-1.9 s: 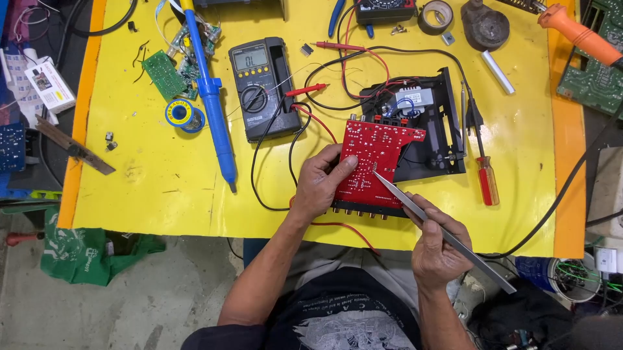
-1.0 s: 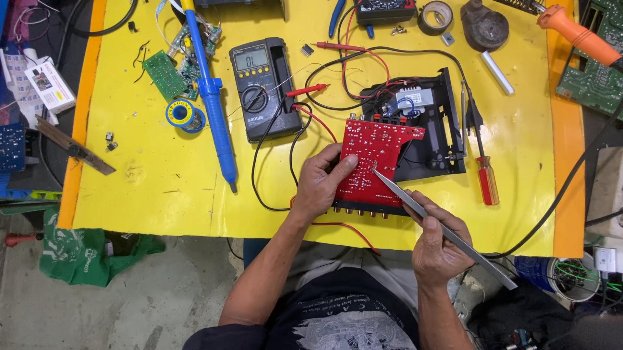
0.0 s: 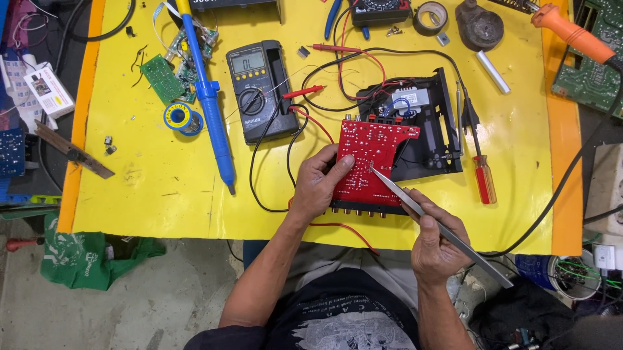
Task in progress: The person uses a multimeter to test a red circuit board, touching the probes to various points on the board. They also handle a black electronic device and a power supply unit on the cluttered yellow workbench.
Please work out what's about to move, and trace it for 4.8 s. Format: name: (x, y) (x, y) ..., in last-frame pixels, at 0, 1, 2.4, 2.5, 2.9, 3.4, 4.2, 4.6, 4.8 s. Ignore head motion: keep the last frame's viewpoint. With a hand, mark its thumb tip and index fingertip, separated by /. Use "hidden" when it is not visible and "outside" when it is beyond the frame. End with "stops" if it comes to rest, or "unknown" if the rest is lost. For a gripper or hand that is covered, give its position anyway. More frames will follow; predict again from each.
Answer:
red circuit board: (371, 165) (371, 167) (367, 148) (365, 147) (372, 156) stops
long metal tweezers: (441, 227) (441, 226) (500, 120) (507, 107) (525, 79) stops
dull red test probe: (335, 48) (335, 48) (335, 48) (335, 48) (325, 40) outside (436, 24) (359, 108) (355, 115)
left hand: (351, 161)/(358, 149) (351, 161)/(358, 148) (345, 132)/(349, 134) (343, 132)/(346, 132) (352, 147)/(347, 128) (332, 84)/(336, 65) (397, 12)/(401, 41) (347, 60)/(373, 55) (352, 70)/(377, 52)
right hand: (426, 215)/(425, 206) (427, 216)/(424, 205) (507, 148)/(506, 111) (493, 115)/(489, 98) (341, 36)/(338, 41) outside (452, 89)/(467, 65) (405, 145)/(414, 148) (399, 150)/(412, 154)

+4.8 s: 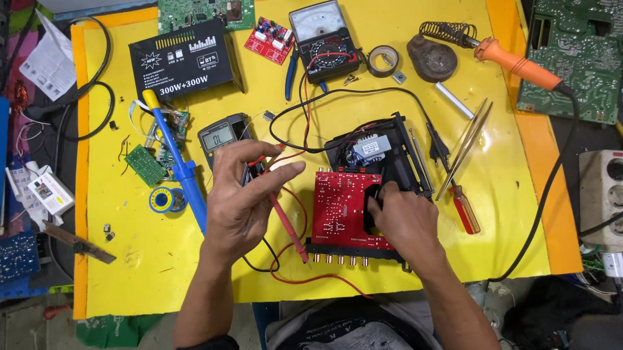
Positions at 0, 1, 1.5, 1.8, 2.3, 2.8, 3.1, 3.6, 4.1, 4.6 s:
dull red test probe: (288, 227) (293, 260) (262, 250) (263, 231) (236, 208) (244, 205) (249, 203) (257, 200) (255, 214) (279, 219)
black test probe: hidden (305, 271) (264, 265) (261, 261) (244, 234) hidden hidden hidden hidden hidden
black power cord with plug: (349, 91) (349, 91) (343, 121) (361, 111) (376, 109) (403, 148) (378, 105) (351, 106) (328, 131) (310, 153)
left hand: (281, 182)/(300, 165) (308, 242)/(306, 208) (263, 214)/(273, 196) (277, 196)/(271, 165) (215, 172)/(218, 149) (286, 171)/(291, 141) (317, 182)/(324, 147) (278, 193)/(282, 175) (264, 178)/(266, 137) (289, 170)/(308, 180)
right hand: (370, 201)/(385, 201) (319, 277)/(308, 263) (342, 130)/(340, 121) (361, 159)/(355, 156) (405, 126)/(412, 135) (434, 138)/(423, 138) (406, 108)/(384, 107) (368, 100)/(365, 101) (358, 120)/(353, 114) (326, 129)/(317, 135)

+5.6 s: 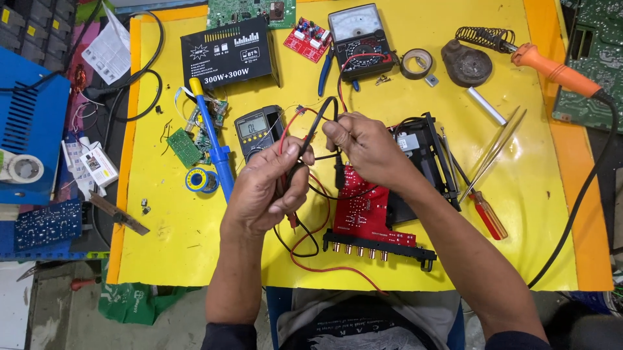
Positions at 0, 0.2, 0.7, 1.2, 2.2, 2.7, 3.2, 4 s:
dull red test probe: (287, 199) (282, 195) (292, 189) (277, 193) (309, 210) (312, 201) (279, 190) (329, 202)
black test probe: (290, 190) (288, 197) (290, 200) (284, 202) (310, 211) (312, 216) (391, 205) (413, 209)
black power cord with plug: (331, 100) (340, 109) (356, 117) (463, 278) (500, 240) stops
left hand: (293, 147)/(311, 154) (286, 134)/(302, 142) (295, 130)/(315, 126) (280, 143)/(292, 124) (299, 161)/(311, 147) (300, 154)/(312, 143) (276, 156)/(293, 145) (351, 203)/(352, 198)
right hand: (328, 123)/(333, 151) (329, 161)/(348, 164) (414, 161)/(401, 127) outside (596, 286)/(601, 278) (305, 232)/(308, 224) (385, 210)/(374, 210) (392, 206)/(385, 204)

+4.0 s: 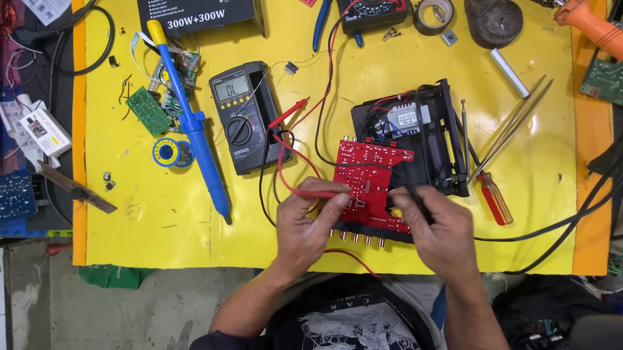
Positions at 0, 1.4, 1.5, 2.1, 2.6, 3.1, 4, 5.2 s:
dull red test probe: (323, 194) (318, 188) (321, 194) (325, 212) (325, 217) (325, 209) stops
black test probe: (420, 204) (444, 200) (447, 203) (436, 204) (431, 207) (428, 208) stops
left hand: (349, 198)/(350, 191) (338, 189)/(343, 181) (343, 195)/(345, 184) (356, 211)/(349, 198) (347, 206)/(341, 193) stops
right hand: (395, 199)/(387, 196) (416, 191)/(402, 188) (410, 196)/(404, 188) (399, 197)/(399, 186) (398, 200)/(399, 188) (392, 199)/(393, 190) stops

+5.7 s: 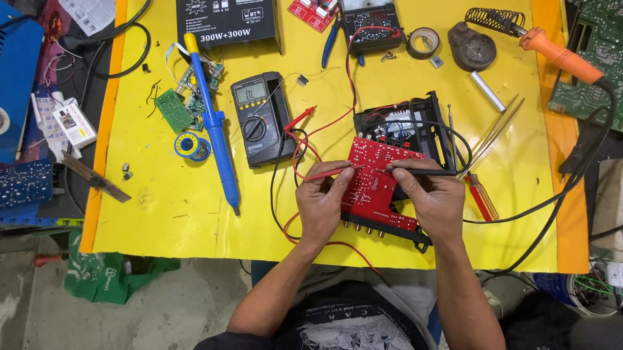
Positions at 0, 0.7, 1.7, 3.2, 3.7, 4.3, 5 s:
black test probe: (425, 172) (425, 174) (425, 172) (426, 193) (427, 196) (429, 187) (419, 185)
left hand: (352, 170)/(352, 164) (351, 172)/(353, 168) (351, 173)/(352, 168) (361, 182)/(361, 176) (360, 182)/(360, 175) (356, 178)/(357, 174) (350, 182)/(349, 178)
right hand: (395, 170)/(394, 163) (395, 175)/(393, 171) (395, 173)/(391, 168) (397, 190)/(397, 181) (397, 191)/(397, 185) (402, 187)/(400, 178) (395, 189)/(390, 180)

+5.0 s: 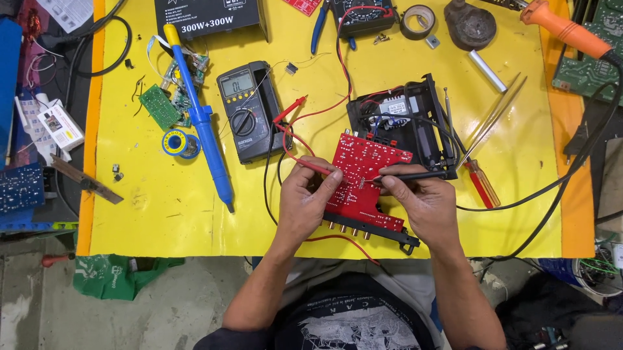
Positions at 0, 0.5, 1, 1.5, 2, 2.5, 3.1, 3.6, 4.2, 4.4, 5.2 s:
red circuit board: (361, 182) (358, 181) (358, 181) (359, 178) (358, 164) (365, 172) stops
dull red test probe: (320, 170) (317, 172) (315, 169) (311, 169) (307, 153) (312, 159) (323, 172) (324, 171) (323, 172) (322, 171) (315, 165)
black test probe: (414, 176) (409, 177) (410, 180) (415, 177) (421, 177) (405, 197) (404, 193) (405, 196) (405, 195) (403, 195) (397, 196)
left hand: (341, 175)/(341, 171) (337, 174)/(338, 170) (337, 173)/(339, 169) (335, 171)/(337, 168) (327, 154)/(330, 150) (332, 162)/(335, 158) (345, 175)/(345, 165) (343, 176)/(345, 167) (342, 177)/(344, 169) (341, 176)/(344, 168) (333, 172)/(335, 169)
right hand: (389, 180)/(383, 171) (382, 180)/(379, 171) (383, 181)/(381, 172) (385, 179)/(383, 169) (391, 171)/(388, 162) (377, 191)/(379, 183) (379, 185)/(381, 176) (377, 187)/(379, 180) (378, 188)/(378, 180) (379, 188)/(378, 180) (369, 193)/(369, 187)

